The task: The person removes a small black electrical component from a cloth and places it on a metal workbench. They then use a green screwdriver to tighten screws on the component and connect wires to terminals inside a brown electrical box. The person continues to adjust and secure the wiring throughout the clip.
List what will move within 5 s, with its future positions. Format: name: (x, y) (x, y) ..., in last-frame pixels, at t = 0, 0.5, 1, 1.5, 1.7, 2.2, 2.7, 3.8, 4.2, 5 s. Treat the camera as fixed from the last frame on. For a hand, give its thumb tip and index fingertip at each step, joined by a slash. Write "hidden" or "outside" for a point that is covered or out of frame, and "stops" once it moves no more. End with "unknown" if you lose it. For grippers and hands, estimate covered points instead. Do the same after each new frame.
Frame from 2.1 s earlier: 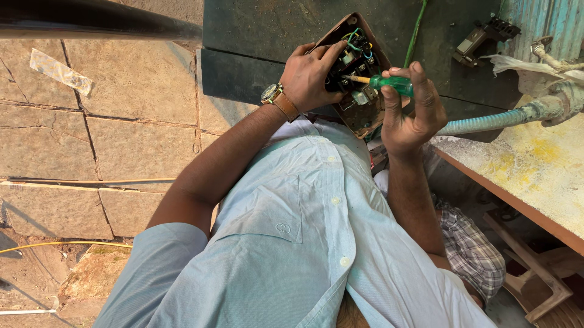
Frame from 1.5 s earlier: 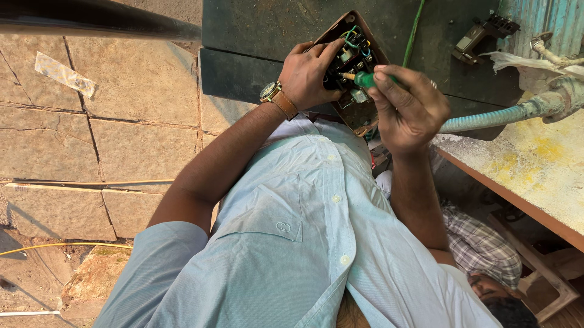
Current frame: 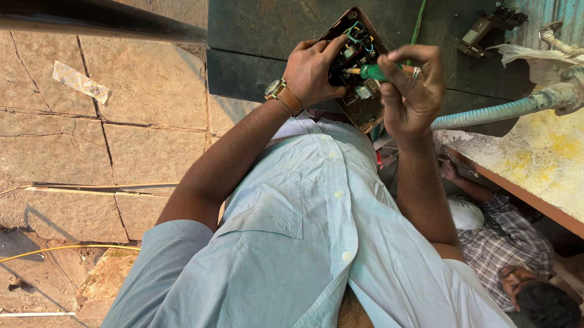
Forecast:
green-handled screwdriver: (369, 72) (365, 72) (365, 69) (371, 66) (377, 64) (373, 72) (372, 71) (360, 82) (359, 77) (366, 76)
right hand: (380, 77)/(381, 59) (376, 80)/(378, 64) (376, 70)/(374, 54) (373, 68)/(385, 46) (386, 66)/(398, 41) (379, 75)/(389, 54) (388, 74)/(387, 49) (360, 96)/(354, 98) (352, 92)/(367, 101) (401, 58)/(389, 82)

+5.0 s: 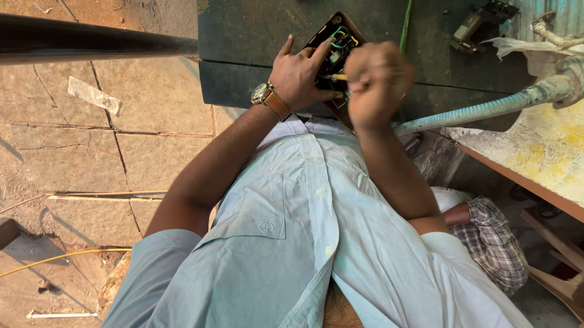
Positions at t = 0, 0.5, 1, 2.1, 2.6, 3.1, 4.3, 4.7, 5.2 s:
green-handled screwdriver: (352, 77) (420, 59) (424, 38) (412, 52) (391, 46) (376, 51) (373, 52) (371, 50) (375, 46)
left hand: (337, 96)/(329, 36) (344, 87)/(338, 24) (347, 84)/(341, 23) (346, 94)/(346, 23) (344, 91)/(347, 24) stops
right hand: (385, 58)/(376, 83) (495, 31)/(473, 55) outside/(484, 18) (479, 23)/(470, 44) (437, 11)/(436, 37) (410, 25)/(409, 47) (383, 57)/(388, 22) (379, 57)/(384, 28) (389, 56)/(390, 31)

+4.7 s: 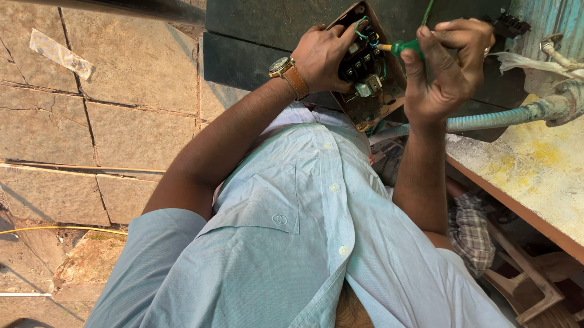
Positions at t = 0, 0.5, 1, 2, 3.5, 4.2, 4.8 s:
green-handled screwdriver: (398, 48) (401, 45) (402, 50) (402, 52) (392, 50) (409, 60) (397, 57)
right hand: (405, 57)/(416, 28) (412, 57)/(419, 32) (402, 57)/(413, 33) (409, 56)/(415, 32) (423, 37)/(412, 60) (463, 42)/(442, 65) (450, 33)/(431, 55)

